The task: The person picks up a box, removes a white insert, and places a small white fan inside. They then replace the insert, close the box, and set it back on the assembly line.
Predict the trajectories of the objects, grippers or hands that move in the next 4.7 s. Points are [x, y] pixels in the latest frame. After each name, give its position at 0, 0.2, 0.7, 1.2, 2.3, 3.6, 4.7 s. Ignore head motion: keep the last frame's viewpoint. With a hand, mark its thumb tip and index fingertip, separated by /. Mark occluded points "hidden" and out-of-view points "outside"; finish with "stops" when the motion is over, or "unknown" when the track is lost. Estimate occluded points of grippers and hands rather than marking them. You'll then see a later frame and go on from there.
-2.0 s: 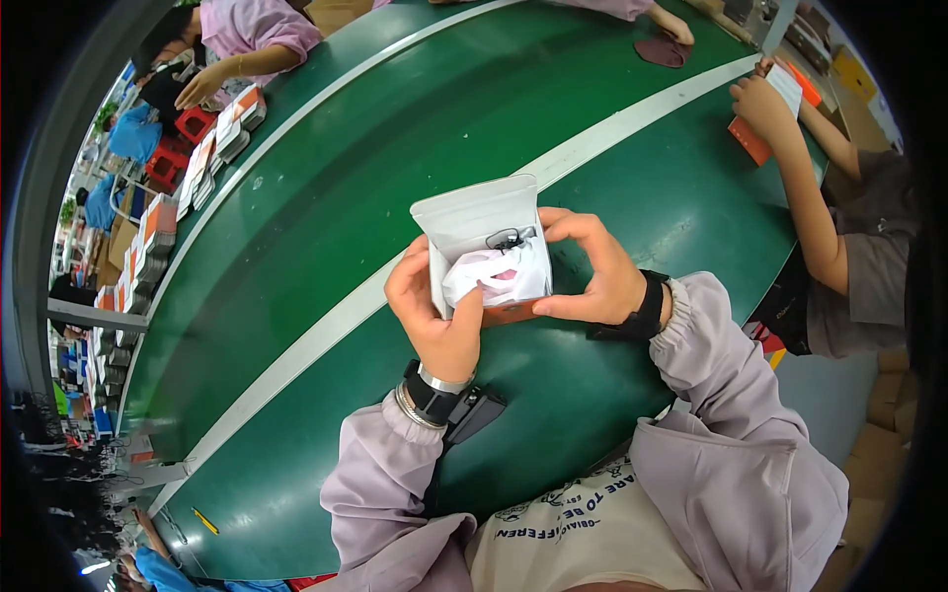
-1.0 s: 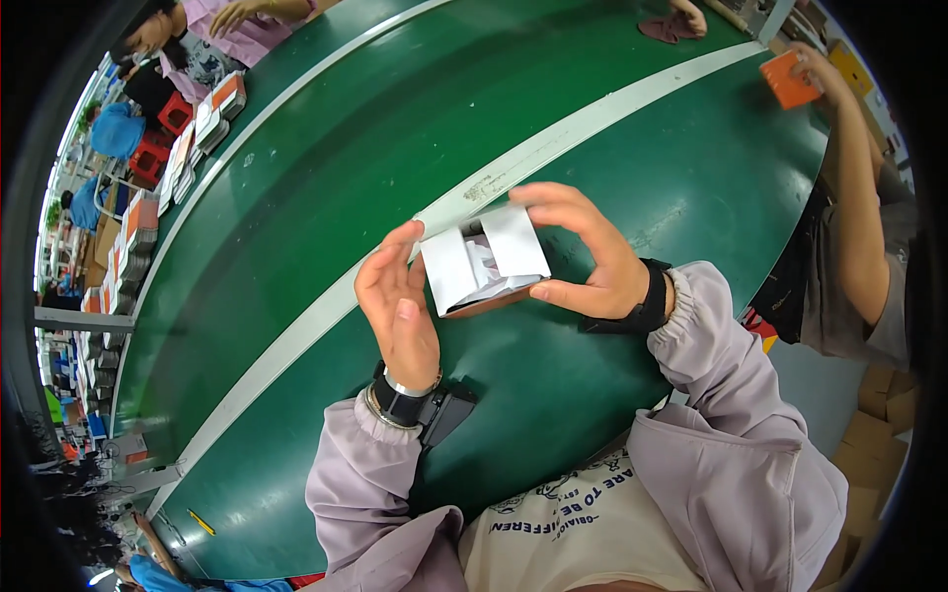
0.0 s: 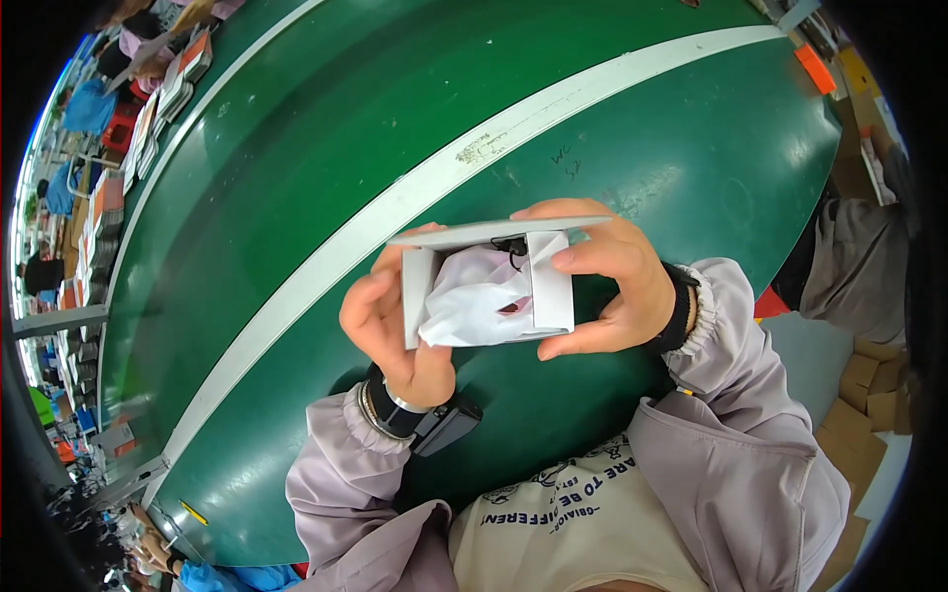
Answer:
orange and white fan box: [489, 287] [498, 273] [497, 254] [489, 253] [540, 161] [817, 80] [817, 80]
left hand: [453, 323]/[381, 275] [478, 323]/[439, 283] [498, 336]/[428, 294] [490, 334]/[444, 310] [419, 263]/[405, 242] [229, 412]/[232, 406] [230, 400]/[234, 392]
right hand: [548, 339]/[555, 257] [551, 331]/[544, 261] [550, 306]/[559, 273] [546, 313]/[549, 267] [599, 206]/[614, 194] [662, 115]/[665, 107] [692, 120]/[685, 120]

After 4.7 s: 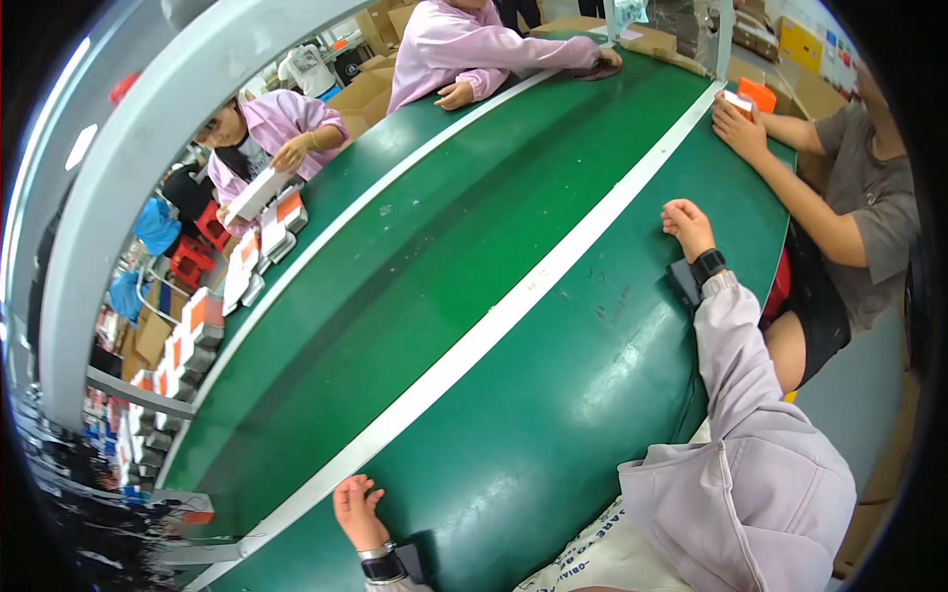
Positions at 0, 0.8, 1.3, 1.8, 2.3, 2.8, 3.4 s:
left hand: [350, 484]/[353, 479] [319, 505]/[313, 501] [319, 502]/[313, 501] [320, 495]/[313, 494] [303, 472]/[311, 475] [288, 474]/[311, 483] [293, 468]/[308, 470]
right hand: [669, 204]/[665, 207] [611, 207]/[611, 210] [612, 201]/[617, 207] [614, 200]/[624, 211] [635, 177]/[646, 195] [656, 174]/[660, 201] [645, 184]/[642, 199]

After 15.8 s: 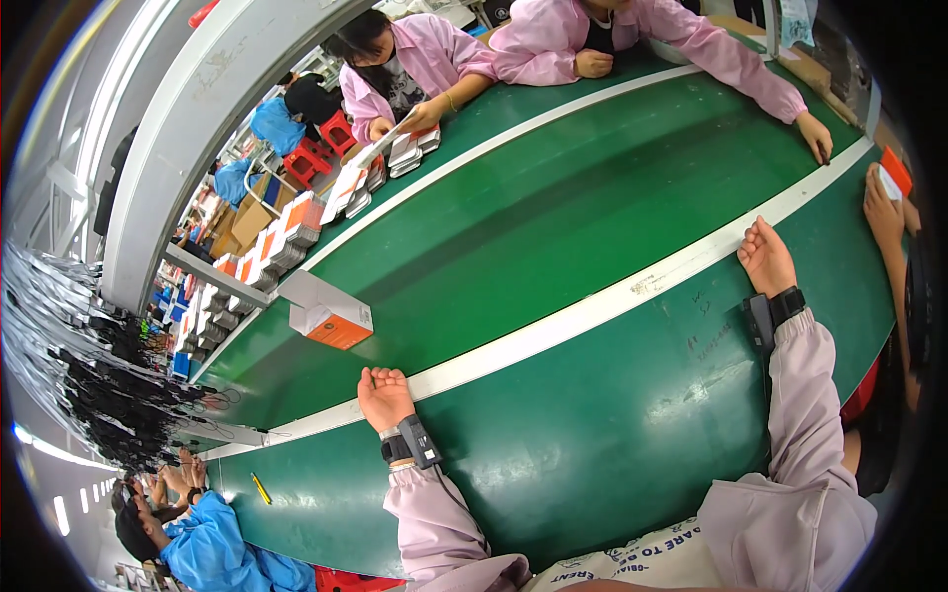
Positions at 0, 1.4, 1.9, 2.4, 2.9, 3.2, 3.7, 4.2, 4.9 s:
orange and white fan box: [333, 318] [343, 314] [539, 309] [624, 342] [629, 351] [633, 359] [643, 381] [643, 378] [632, 367]
left hand: [364, 374]/[367, 372] [364, 310]/[338, 319] [555, 349]/[507, 313] [594, 345]/[585, 311] [582, 352]/[575, 316] [563, 363]/[579, 327] [591, 379]/[599, 347] [602, 383]/[600, 357] [609, 384]/[605, 362]

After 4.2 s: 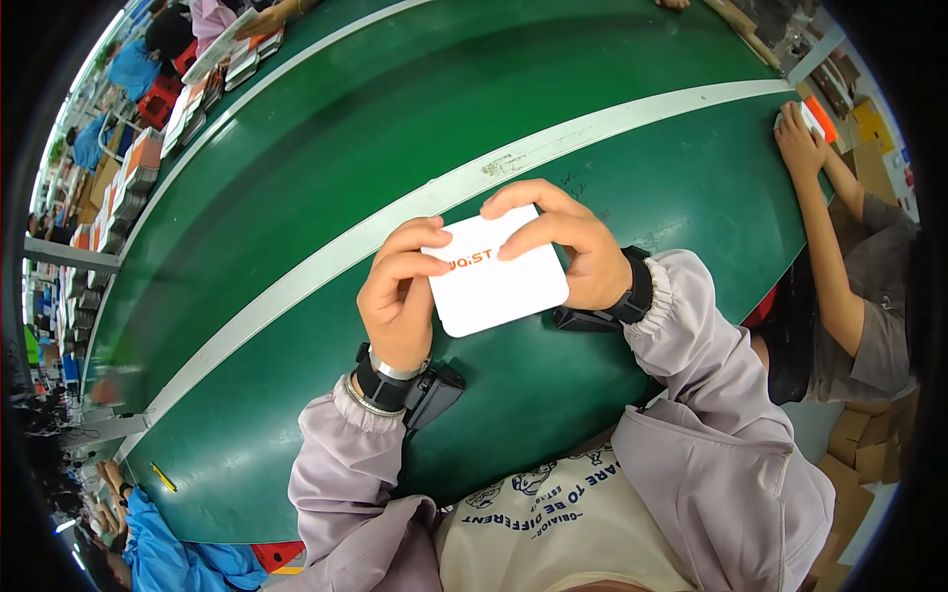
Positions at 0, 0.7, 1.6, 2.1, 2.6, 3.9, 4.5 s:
orange and white fan box: [495, 271] [479, 257] [699, 120] stops
left hand: [445, 281]/[436, 248] [452, 282]/[443, 254] [354, 214]/[362, 205] [375, 209]/[382, 201] [394, 192]/[405, 192] [342, 200]/[345, 192] [326, 220]/[326, 214]
right hand: [523, 299]/[504, 245] [510, 294]/[490, 262] [704, 119]/[715, 108] [641, 129]/[634, 127] [671, 120]/[665, 118] [576, 120]/[572, 123] [485, 169]/[480, 168]

